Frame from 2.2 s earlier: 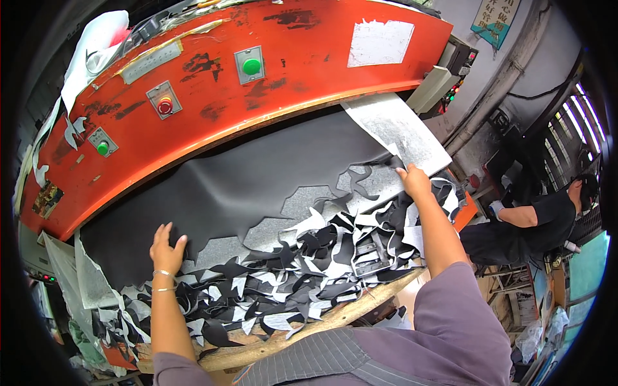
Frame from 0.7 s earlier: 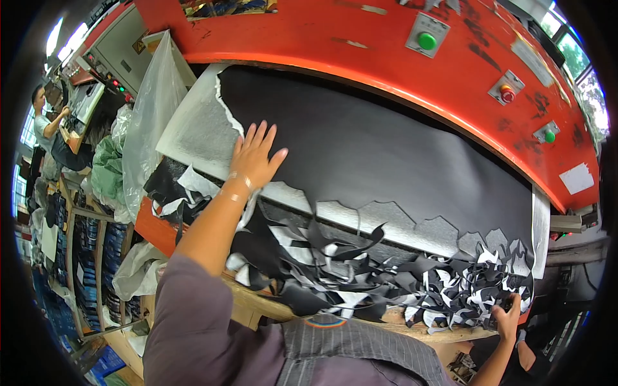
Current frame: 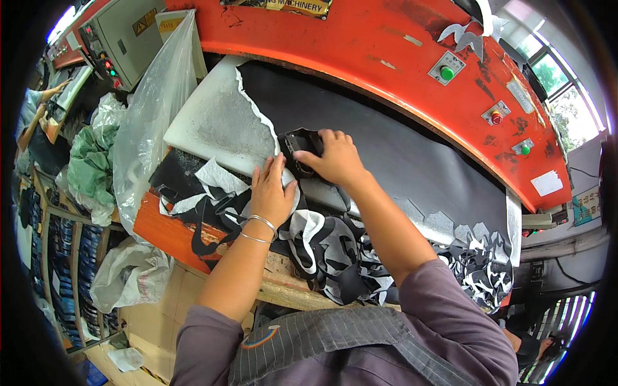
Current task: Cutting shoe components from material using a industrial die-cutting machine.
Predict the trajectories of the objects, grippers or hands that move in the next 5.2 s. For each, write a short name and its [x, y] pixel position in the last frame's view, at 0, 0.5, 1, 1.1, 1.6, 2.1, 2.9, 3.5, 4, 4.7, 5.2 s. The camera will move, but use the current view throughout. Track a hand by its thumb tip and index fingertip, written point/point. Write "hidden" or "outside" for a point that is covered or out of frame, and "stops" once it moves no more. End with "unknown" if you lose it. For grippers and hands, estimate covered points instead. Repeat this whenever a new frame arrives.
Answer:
metal cutting die: [302, 152] [320, 154] [324, 152] [327, 152] [345, 177] [335, 168] [323, 157] [309, 197] [367, 166] [369, 171] [361, 173]
left hand: [292, 184]/[280, 155] [299, 189]/[289, 163] [309, 198]/[290, 164] [310, 199]/[289, 164] [425, 201]/[422, 192] [397, 268]/[384, 267] [329, 242]/[314, 239] [300, 203]/[301, 176] [325, 191]/[319, 165] [346, 204]/[346, 185] [357, 190]/[356, 172]
right hand: [299, 161]/[331, 140] [334, 184]/[351, 153] [333, 183]/[350, 152] [334, 183]/[352, 151] [542, 204]/[544, 202] [547, 256]/[548, 249] [333, 195]/[334, 163] [322, 240]/[314, 214] [373, 189]/[372, 171] [384, 205]/[395, 170] [459, 197]/[481, 179]

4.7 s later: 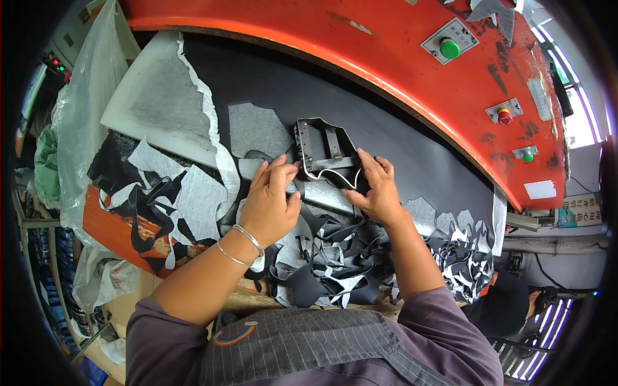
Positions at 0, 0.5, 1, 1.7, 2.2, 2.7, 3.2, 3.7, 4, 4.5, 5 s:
metal cutting die: [326, 152] [316, 155] [316, 155] [316, 155] [326, 148] [332, 204] [374, 150] [374, 151] [377, 152] [384, 151] [438, 201]
cut leather piece, white backing: hidden hidden hidden hidden hidden [311, 209] [327, 197] [323, 204] [281, 223] [273, 212] [273, 212]
left hand: [294, 195]/[292, 171] [300, 180]/[297, 155] [476, 203]/[443, 209] [294, 324]/[274, 319] [305, 212]/[297, 177] [262, 230]/[260, 219] [316, 202]/[310, 174] [317, 194]/[317, 190] [276, 218]/[274, 198] [346, 187]/[350, 167] [438, 170]/[436, 169]
right hand: [345, 194]/[359, 150] [442, 189]/[470, 168] [538, 225]/[543, 219] [344, 338]/[349, 318] [336, 183]/[332, 148] [341, 247]/[339, 203] [379, 180]/[396, 141] [380, 183]/[397, 150] [384, 183]/[401, 150] [384, 180]/[401, 147] [537, 235]/[543, 209]

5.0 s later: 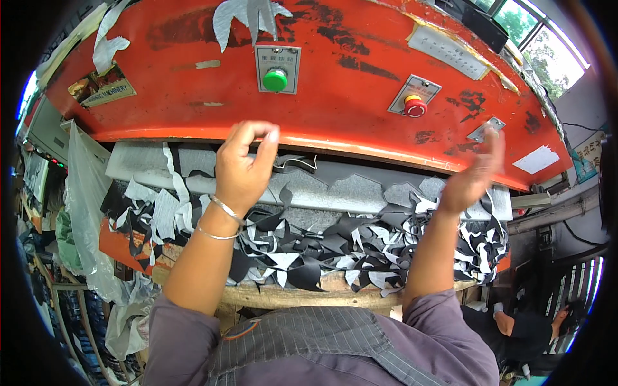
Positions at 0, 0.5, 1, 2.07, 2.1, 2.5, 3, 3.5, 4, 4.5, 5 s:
metal cutting die: [293, 161] hidden hidden [325, 176] [333, 166] [339, 155] [343, 154] [340, 159] [338, 159] stops
sliding cutting table with wooden handle: [309, 207] [309, 207] [309, 199] [317, 210] [317, 210] [317, 210] [317, 210] [317, 210] [317, 210] [319, 198] [327, 215]
black cut leather piece: hidden hidden hidden [257, 255] [260, 251] [280, 233] stops
left hand: [269, 135]/[272, 136] [317, 301]/[299, 294] [299, 317]/[298, 304] [258, 228]/[253, 216] [252, 228]/[245, 216] [315, 187]/[312, 172] [312, 173]/[313, 158] [301, 164]/[297, 149] [294, 182]/[277, 197] [315, 303]/[307, 301] [314, 182]/[304, 179]
right hand: [488, 160]/[491, 129] [378, 269]/[392, 242] [324, 317]/[324, 301] [332, 207]/[325, 178] [340, 194]/[335, 166] [360, 180]/[362, 144] [367, 179]/[369, 147] [382, 173]/[401, 139] [493, 163]/[512, 154] [332, 313]/[334, 299] [343, 196]/[342, 155]

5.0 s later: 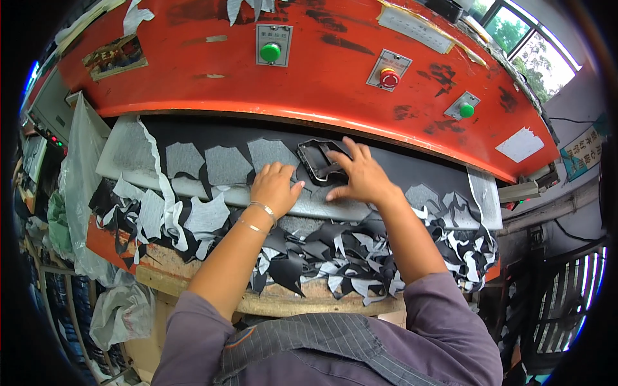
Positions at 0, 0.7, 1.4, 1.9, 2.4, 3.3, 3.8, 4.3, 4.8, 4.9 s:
metal cutting die: [323, 161] [326, 170] [375, 164] [377, 166] [375, 168] [375, 168] [375, 168] [376, 175] [405, 190] [410, 169]
sliding cutting table with wooden handle: [299, 214] [299, 214] [299, 214] [299, 214] [299, 214] [339, 207] [369, 217] stops
left hand: [302, 183]/[292, 179] [298, 185]/[293, 154] [327, 202]/[315, 176] [364, 202]/[361, 182] [356, 186]/[349, 169] [343, 315]/[343, 300] [359, 280]/[357, 270] [371, 196]/[352, 158] [366, 257]/[353, 251] [377, 234]/[369, 203]
right hand: [330, 198]/[331, 157] [329, 196]/[331, 167] [382, 187]/[380, 162] [390, 192]/[396, 157] [408, 173]/[423, 144] [363, 311]/[363, 294] [380, 213]/[383, 183] [387, 196]/[382, 174] [417, 211]/[411, 194] [423, 188]/[417, 176]

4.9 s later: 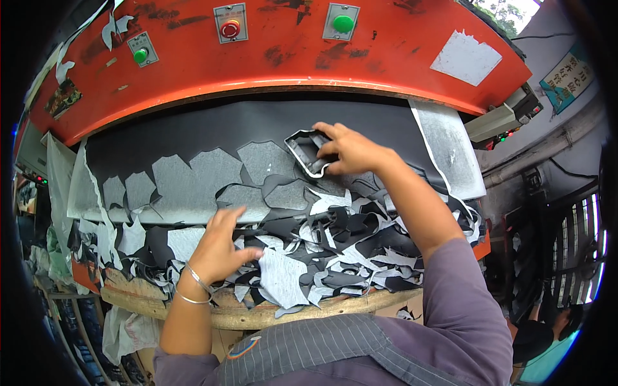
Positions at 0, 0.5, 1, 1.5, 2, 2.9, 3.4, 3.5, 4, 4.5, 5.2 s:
metal cutting die: [311, 152] [316, 147] [312, 151] hidden hidden [308, 151] [355, 224] [359, 235] [359, 147] [360, 143] [374, 168]
sliding cutting table with wooden handle: [270, 220] [270, 220] [270, 220] [270, 220] [273, 216] [286, 216] stops
cut leather piece, white backing: hidden hidden hidden hidden hidden hidden hidden [341, 233] [290, 220] stops
left hand: [257, 247]/[243, 211] [292, 177]/[274, 144] [284, 177]/[269, 145] [117, 151]/[119, 162] [300, 315]/[293, 311] [312, 229]/[306, 224] [364, 231]/[342, 200] [371, 246]/[342, 210] [335, 186]/[324, 165] [351, 182]/[347, 163] [94, 141]/[102, 139]
right hand: [331, 172]/[321, 158] [341, 165]/[342, 132] [337, 171]/[339, 133] [377, 99]/[392, 95] [336, 316]/[331, 302] [331, 173]/[323, 152] [377, 262]/[356, 232] [374, 272]/[354, 242] [375, 167]/[366, 146] [385, 167]/[384, 133] [368, 124]/[390, 87]

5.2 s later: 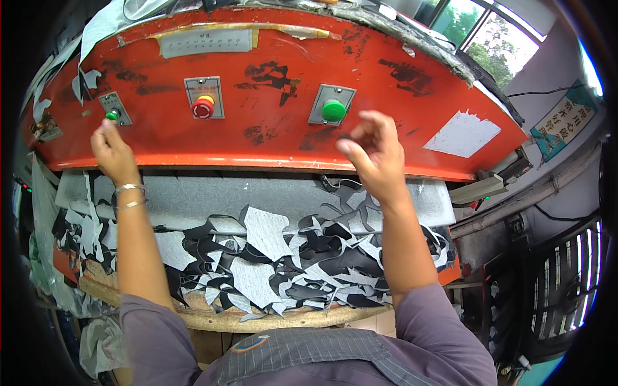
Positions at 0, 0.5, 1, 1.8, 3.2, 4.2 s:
metal cutting die: [340, 182] hidden hidden [372, 195] [398, 157] [379, 159]
sliding cutting table with wooden handle: [256, 217] [248, 227] [248, 219] [280, 239] stops
left hand: [107, 121]/[113, 122] [285, 329]/[279, 314] [301, 333]/[302, 316] [348, 219]/[341, 192] [361, 192]/[362, 180] [360, 197]/[359, 188]
right hand: [338, 145]/[360, 116] [317, 334]/[326, 310] [336, 329]/[333, 313] [352, 228]/[348, 205] [383, 192]/[397, 172] [380, 195]/[390, 171]

